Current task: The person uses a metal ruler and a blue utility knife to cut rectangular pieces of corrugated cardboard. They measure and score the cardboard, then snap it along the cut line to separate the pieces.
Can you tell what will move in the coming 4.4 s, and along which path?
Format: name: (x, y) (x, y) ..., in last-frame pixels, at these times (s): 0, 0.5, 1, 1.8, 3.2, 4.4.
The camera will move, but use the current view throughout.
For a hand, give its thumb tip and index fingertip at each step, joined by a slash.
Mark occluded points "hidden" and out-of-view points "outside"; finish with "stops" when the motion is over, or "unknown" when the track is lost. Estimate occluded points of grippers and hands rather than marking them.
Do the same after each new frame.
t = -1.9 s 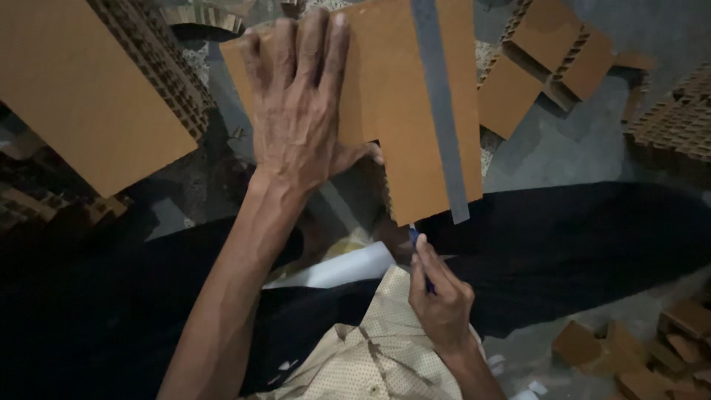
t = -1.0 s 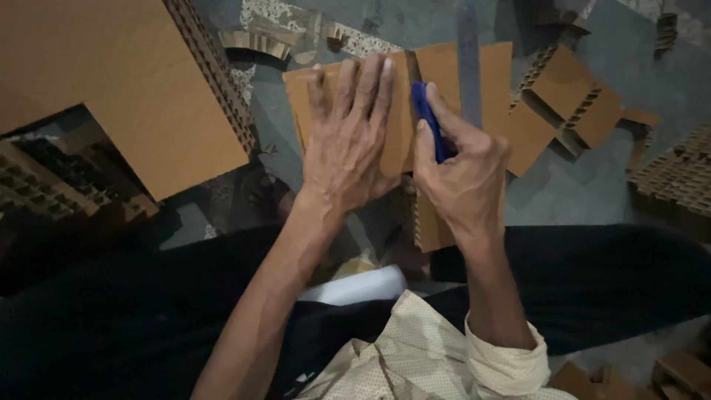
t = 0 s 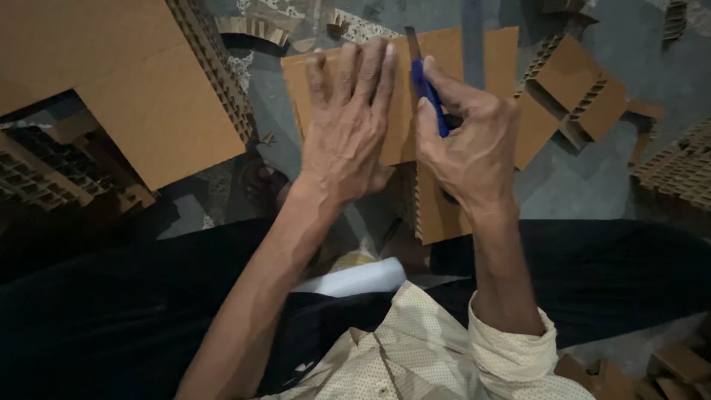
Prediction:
blue utility knife: (427, 93) (426, 111) (431, 197) (453, 96) (450, 275) (462, 250)
metal ruler: (473, 67) (473, 67) (473, 67) (473, 67) (473, 67) (520, 149)
L-shaped honeycomb cardboard piece: (409, 111) (408, 113) (419, 111) (418, 111) (433, 117) (425, 145)
left hand: (376, 169)/(382, 53) (375, 167)/(382, 50) (381, 170)/(382, 51) (389, 169)/(411, 60) (389, 170)/(409, 59) (402, 242)/(360, 169)
right hand: (428, 102)/(434, 57) (429, 123)/(432, 90) (428, 204)/(431, 168) (455, 108)/(465, 68) (452, 289)/(453, 259) (436, 241)/(443, 224)

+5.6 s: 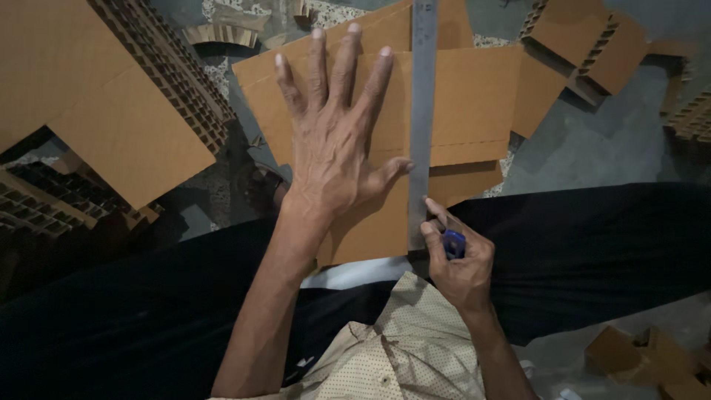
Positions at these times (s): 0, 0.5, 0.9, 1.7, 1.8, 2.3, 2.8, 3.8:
blue utility knife: (451, 241) (451, 241) (452, 241) (475, 225) (481, 214) (451, 109) (451, 83) (502, 207)
metal ruler: (421, 117) (422, 114) (421, 115) (421, 114) (423, 115) (427, 106) (427, 103) (448, 109)
L-shaped honeycomb cardboard piece: (389, 128) (391, 127) (395, 130) (395, 126) (399, 123) stops
left hand: (417, 173)/(385, 52) (411, 170)/(394, 53) (402, 169)/(422, 77) (396, 161)/(418, 75) (388, 150)/(418, 72) (400, 130)/(423, 68) (398, 127)/(424, 64) (407, 231)/(405, 134)
right hand: (426, 224)/(433, 200) (426, 224)/(433, 200) (425, 223)/(432, 200) (452, 237)/(460, 205) (470, 231)/(479, 193) (450, 117)/(464, 80) (448, 87)/(452, 52) (464, 202)/(479, 196)

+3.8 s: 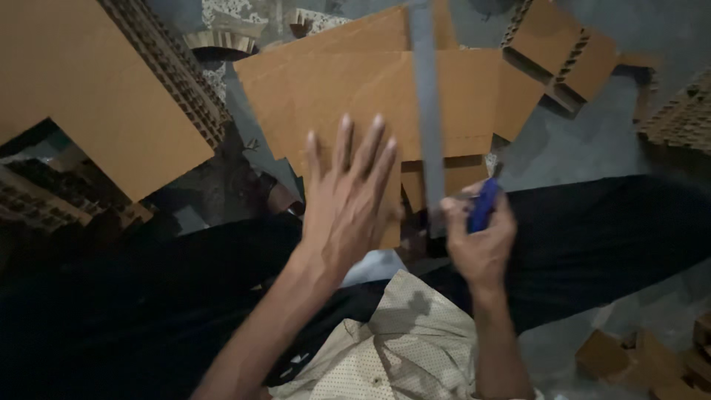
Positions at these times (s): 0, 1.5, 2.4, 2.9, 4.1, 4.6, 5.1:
blue utility knife: (483, 204) (424, 97) (422, 168) (421, 182) (401, 107) (406, 98) (409, 183)
metal ruler: (429, 111) (462, 56) (449, 75) (452, 81) (454, 49) (460, 43) (465, 83)
L-shaped honeycomb cardboard piece: (387, 122) (371, 128) (372, 128) (371, 125) (379, 136) (377, 130) (376, 126)
left hand: (394, 228)/(390, 136) (388, 262)/(377, 171) (384, 252)/(375, 170) (390, 258)/(374, 169) (393, 261)/(379, 170) (388, 238)/(380, 166) (387, 229)/(378, 165)
right hand: (448, 200)/(462, 194) (427, 115)/(436, 78) (427, 182)/(429, 146) (423, 196)/(427, 159) (406, 126)/(419, 88) (408, 119)/(416, 81) (409, 201)/(414, 166)

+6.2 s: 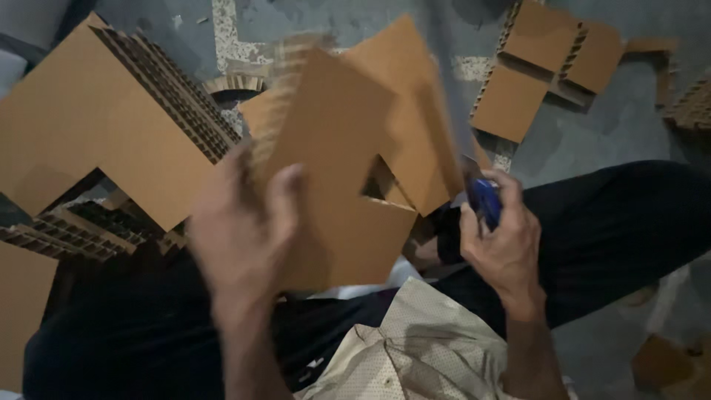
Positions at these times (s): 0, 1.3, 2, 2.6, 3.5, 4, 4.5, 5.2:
blue utility knife: (482, 198) (415, 135) stops
metal ruler: (453, 94) (343, 88) stops
L-shaped honeycomb cardboard piece: (328, 178) (344, 242) (324, 251) (361, 299) (386, 281) (380, 320) (374, 301) (388, 297)
narrow cardboard strip: hidden hidden (400, 198) (339, 311) (389, 334) (401, 276) (433, 294) (508, 258)
narrow cardboard strip: hidden hidden hidden hidden hidden hidden (399, 321) (418, 299)
left hand: (293, 172)/(244, 144) (301, 231)/(317, 208) (315, 291)/(299, 271) (322, 331)/(261, 286) (381, 392)/(374, 352) outside/(371, 360) (321, 392)/(329, 343) outside/(349, 360)
right hand: (466, 207)/(486, 175) (399, 279)/(374, 236) (403, 215)/(402, 165) (386, 328)/(382, 272) (362, 338)/(366, 300) (415, 300)/(410, 287) (434, 311)/(428, 272) (439, 281)/(446, 276)

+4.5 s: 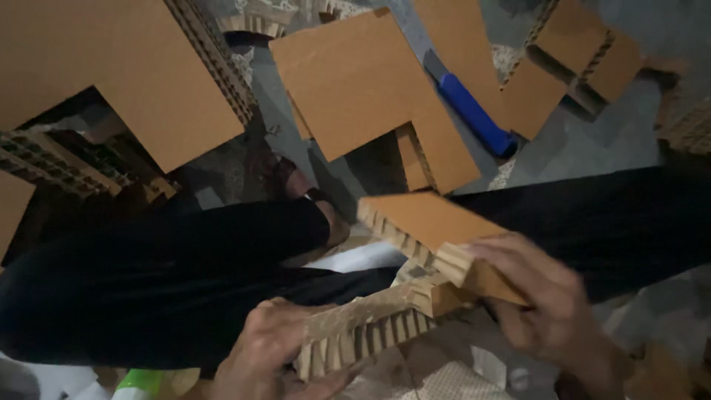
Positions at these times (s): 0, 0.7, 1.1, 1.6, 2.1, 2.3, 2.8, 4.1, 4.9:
L-shaped honeycomb cardboard piece: (417, 272) (420, 270) (412, 265) (412, 272) (406, 276) (400, 263) (400, 272) (407, 256) (379, 261)
narrow cardboard strip: (478, 272) (568, 244) hidden hidden hidden hidden hidden hidden hidden
narrow cardboard strip: (442, 296) (458, 275) (465, 266) (466, 282) (472, 273) (462, 270) (461, 266) (556, 190) (671, 54)
left hand: (356, 358)/(368, 309) (374, 370)/(372, 328) (355, 364)/(359, 319) (348, 354)/(354, 321) (337, 361)/(349, 326) (318, 348)/(327, 320) (304, 353)/(318, 327) (298, 352)/(308, 327) (302, 345)/(312, 306)
right hand: (476, 289)/(474, 250) (486, 260)/(493, 256) (500, 303)/(493, 258) (448, 278)/(455, 257) (447, 258)/(455, 241) (462, 273)/(463, 237) (457, 253)/(466, 236) (514, 207)/(512, 206) (589, 179)/(623, 123)

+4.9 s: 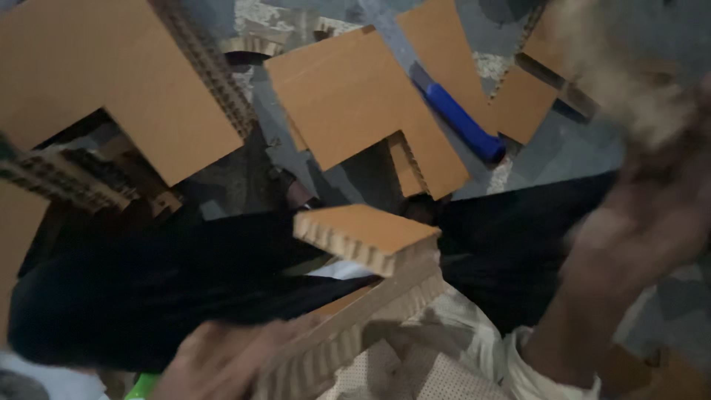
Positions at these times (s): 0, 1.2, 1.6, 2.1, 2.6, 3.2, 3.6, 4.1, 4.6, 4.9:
L-shaped honeycomb cardboard piece: (367, 272) (415, 235) (407, 225) (370, 235) (366, 240) (367, 223) (368, 247) (353, 229) (405, 248) (498, 253)
short cardboard strip: hidden hidden (389, 293) (405, 287) (407, 301) (417, 283) (460, 226) (451, 227) hidden hidden
left hand: (291, 356)/(300, 317) (366, 320)/(381, 270) (386, 310)/(379, 263) (418, 364)/(398, 291) (409, 343)/(398, 334) (401, 352)/(394, 314) (401, 368)/(399, 323) (371, 360)/(371, 315) (319, 359)/(319, 268) (349, 323)/(379, 293)
right hand: (556, 188)/(586, 136) (472, 235)/(464, 184) (424, 291)/(455, 251) (416, 289)/(420, 243) (390, 326)/(393, 272) (418, 284)/(434, 243) (460, 217)/(457, 215) (478, 229)/(456, 201) (501, 185)/(504, 151) (504, 131)/(520, 100)

